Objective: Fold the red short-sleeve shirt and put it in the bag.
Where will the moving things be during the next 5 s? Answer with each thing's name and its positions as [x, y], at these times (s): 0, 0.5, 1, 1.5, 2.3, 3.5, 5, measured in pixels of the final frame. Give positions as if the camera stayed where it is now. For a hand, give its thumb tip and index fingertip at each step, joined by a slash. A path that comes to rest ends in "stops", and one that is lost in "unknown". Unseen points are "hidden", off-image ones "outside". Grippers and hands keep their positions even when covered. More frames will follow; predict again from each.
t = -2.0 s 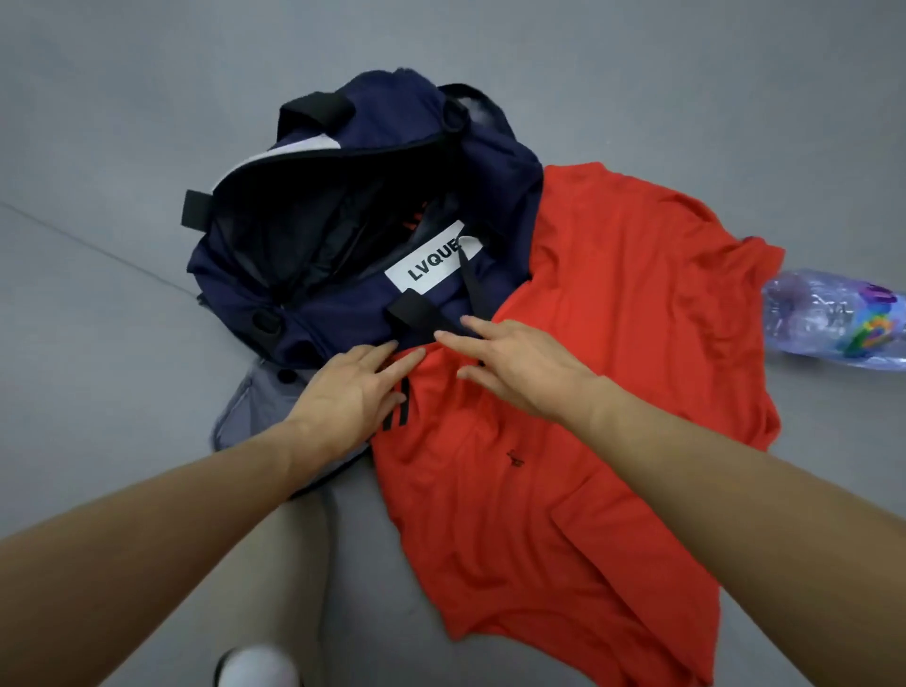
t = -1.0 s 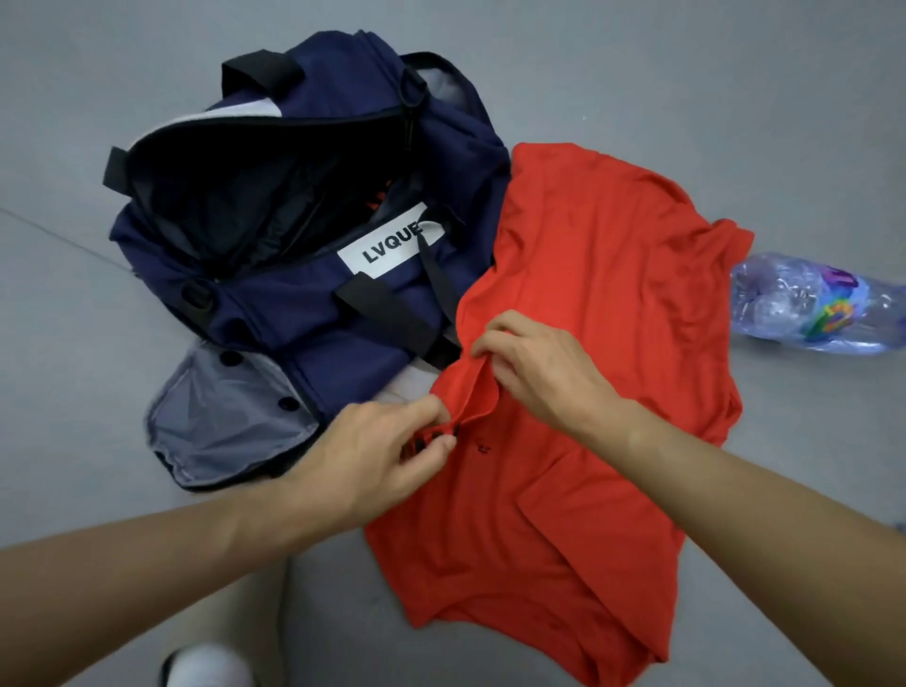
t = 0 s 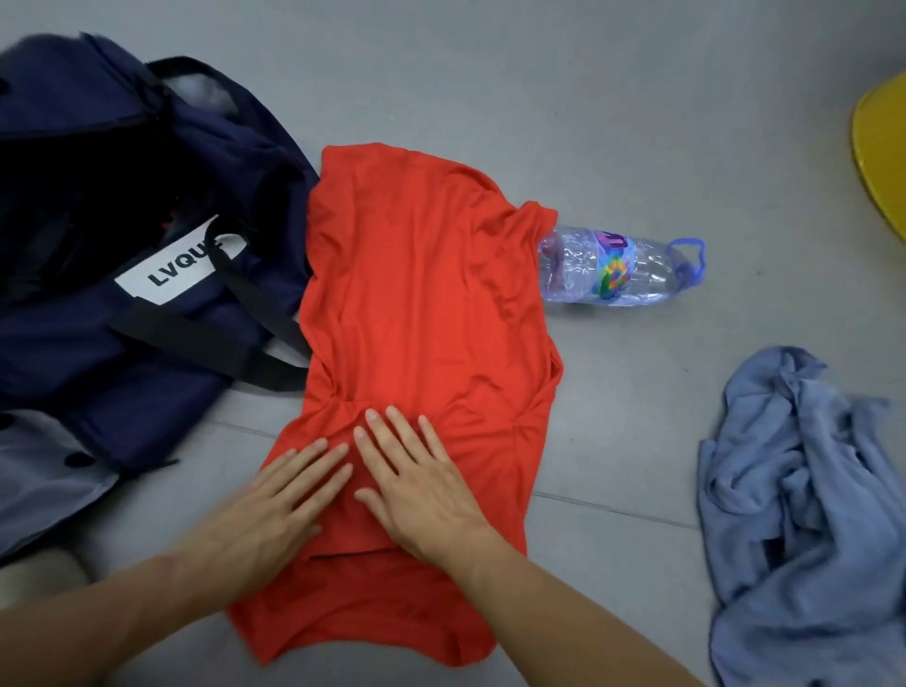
red short-sleeve shirt: [422, 382] [422, 394] [418, 399] [420, 399] [415, 395] [423, 393] [426, 405]
left hand: [323, 515]/[344, 468] [302, 579]/[314, 495] [308, 627]/[335, 534] [294, 614]/[328, 536] [246, 652]/[308, 559] [317, 411]/[330, 413] [278, 564]/[325, 516]
right hand: [363, 491]/[365, 428] [419, 552]/[421, 481] [448, 627]/[451, 531] [472, 626]/[460, 581] [485, 668]/[469, 579] [505, 466]/[502, 475] [523, 595]/[500, 550]

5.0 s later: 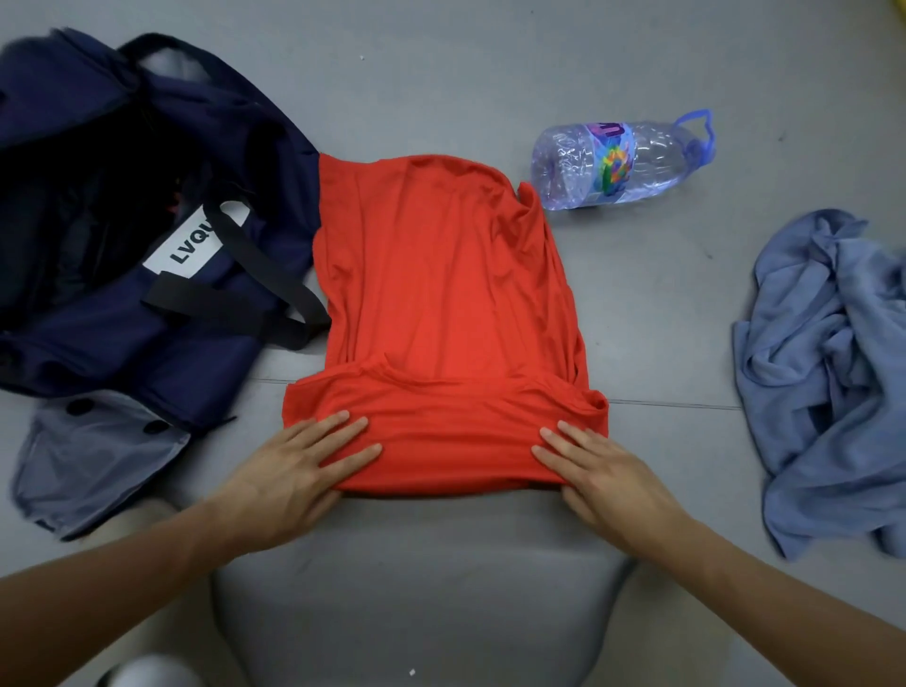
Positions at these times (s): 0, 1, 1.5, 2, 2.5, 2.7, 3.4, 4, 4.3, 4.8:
red short-sleeve shirt: [446, 333] [454, 372] [449, 368] [447, 368] [444, 364] [445, 365] [443, 414] [464, 397] [476, 396] [451, 361]
left hand: [339, 488]/[373, 444] [347, 352]/[361, 333] [380, 427]/[383, 363] [369, 481]/[383, 405] [337, 462]/[378, 402] [335, 458]/[367, 410] [351, 343]/[347, 351] [383, 398]/[406, 356] [423, 319]/[472, 300] [338, 470]/[399, 411]
right hand: [567, 486]/[540, 454] [552, 369]/[548, 338] [521, 439]/[517, 378] [522, 494]/[515, 419] [558, 482]/[520, 414] [563, 481]/[532, 423] [566, 382]/[568, 391] [531, 478]/[528, 422] [493, 557]/[482, 511] [469, 510]/[434, 467]

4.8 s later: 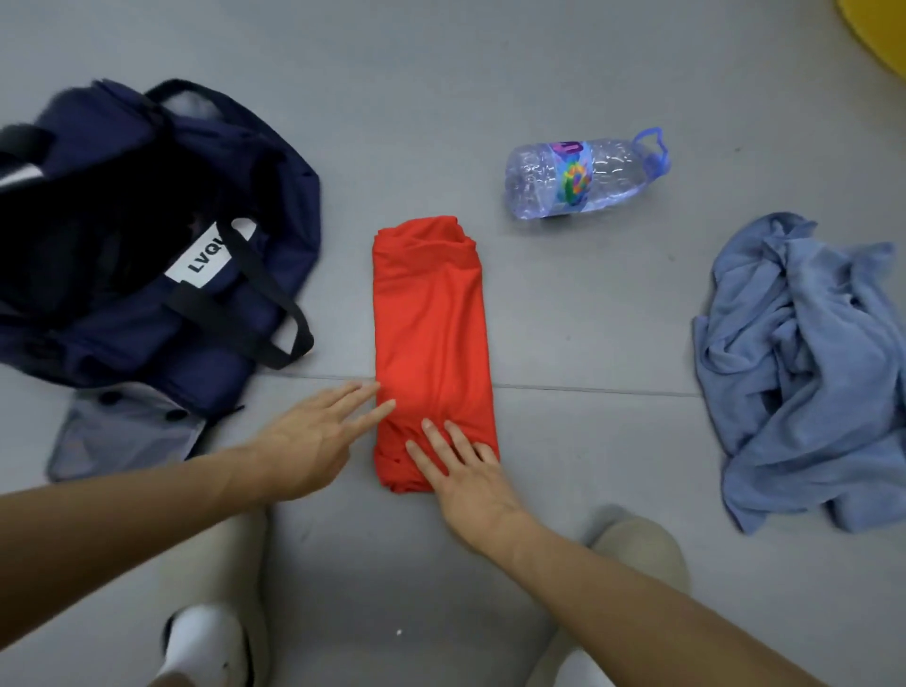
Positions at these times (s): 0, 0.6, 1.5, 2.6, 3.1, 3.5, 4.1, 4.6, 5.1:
red short-sleeve shirt: [432, 354] [430, 322] [430, 324] [436, 341] [443, 341] [443, 338] [425, 398] [423, 392] [421, 391]
left hand: [331, 450]/[384, 397] [364, 430]/[374, 408] [378, 457]/[404, 410] [393, 371]/[391, 346] [391, 442]/[421, 390] [387, 434]/[418, 395] [404, 405]/[407, 388] [405, 464]/[418, 402] [399, 434]/[408, 393]
right hand: [447, 485]/[418, 449] [473, 478]/[452, 425] [463, 433]/[444, 421] [440, 411]/[439, 366] [461, 447]/[448, 385] [468, 430]/[447, 386] [459, 432]/[464, 395] [456, 467]/[428, 404] [460, 452]/[440, 395]

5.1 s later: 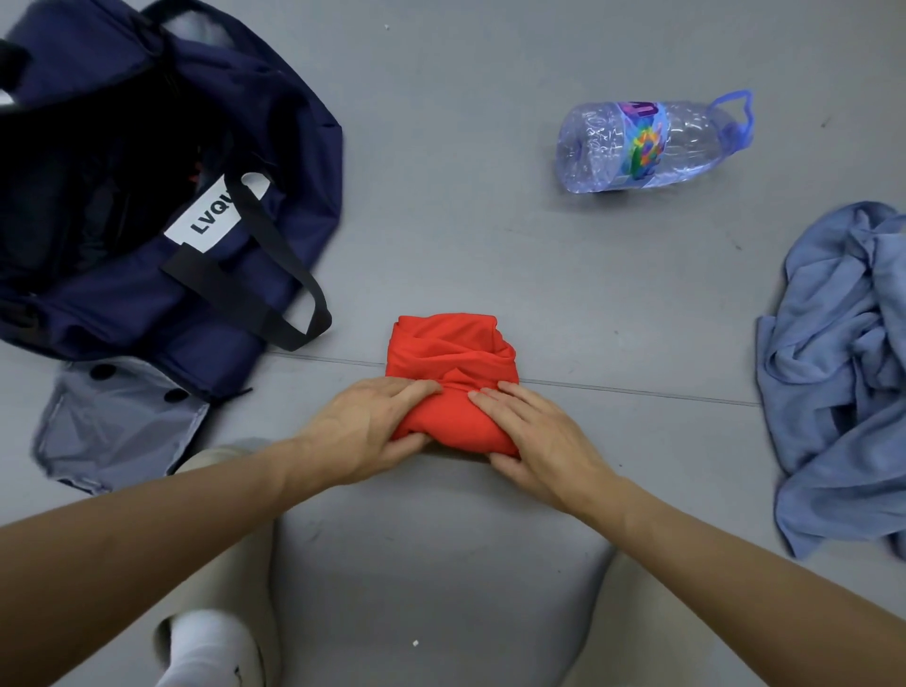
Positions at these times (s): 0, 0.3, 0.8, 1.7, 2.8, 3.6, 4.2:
red short-sleeve shirt: [453, 385] [453, 400] [444, 390] [435, 374] [126, 205] [179, 245] [166, 271]
navy duffel bag: [156, 198] [156, 198] [156, 198] [156, 198] [116, 229] [117, 256] [136, 261]
left hand: [428, 434]/[438, 387] [431, 413]/[420, 371] [427, 371]/[412, 340] [445, 377]/[444, 307] [137, 289]/[115, 228] [150, 303]/[112, 224] outside
right hand: [492, 455]/[474, 390] [481, 427]/[482, 390] [468, 412]/[457, 351] [452, 413]/[446, 348] [167, 219]/[171, 152] [209, 261]/[207, 198] [198, 295]/[181, 245]

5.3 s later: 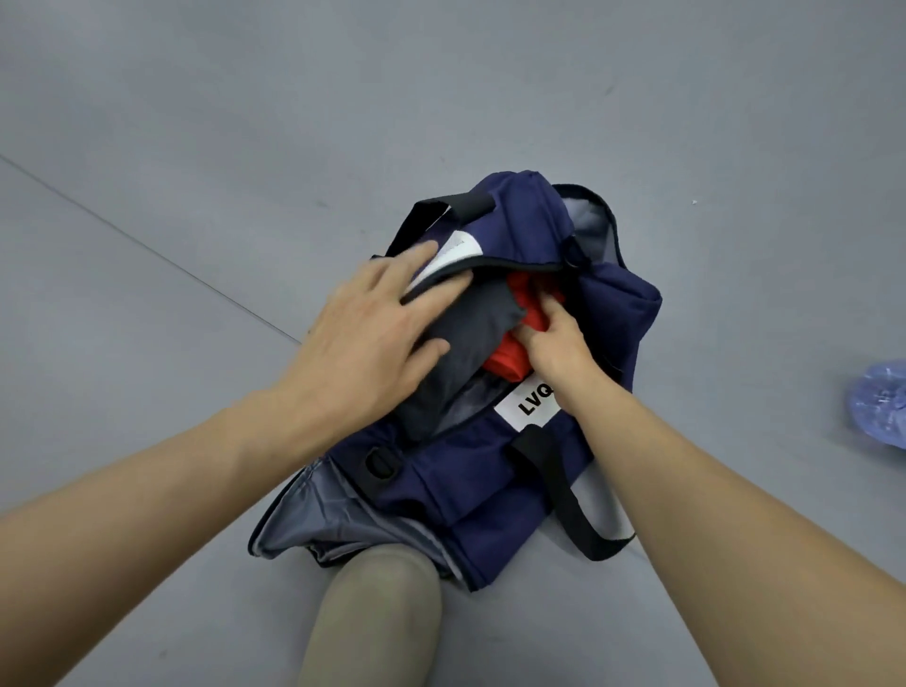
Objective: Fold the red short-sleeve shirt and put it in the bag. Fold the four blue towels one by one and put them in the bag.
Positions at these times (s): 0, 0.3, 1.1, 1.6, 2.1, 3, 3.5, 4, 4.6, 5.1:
left hand: [434, 341]/[458, 278] [428, 360]/[447, 305] [326, 354]/[367, 285] [339, 350]/[357, 269] [398, 386]/[434, 334] unknown
right hand: [510, 323]/[526, 288] [515, 339]/[530, 285] [385, 373]/[399, 305] [359, 340]/[364, 282] [510, 433]/[488, 390] unknown

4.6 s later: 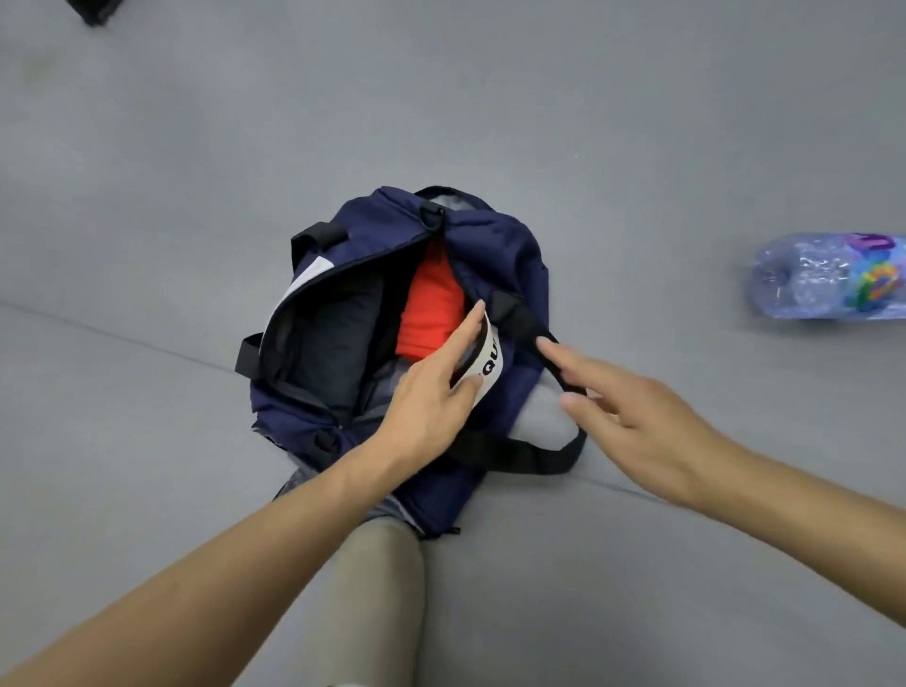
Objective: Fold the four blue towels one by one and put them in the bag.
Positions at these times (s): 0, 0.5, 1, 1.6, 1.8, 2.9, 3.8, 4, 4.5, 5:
red short-sleeve shirt: [430, 305] [430, 305] [430, 305] [445, 303] [442, 293] hidden [446, 315] stops
navy duffel bag: hidden [397, 356] [401, 356] [419, 357] [413, 362] [386, 334] stops

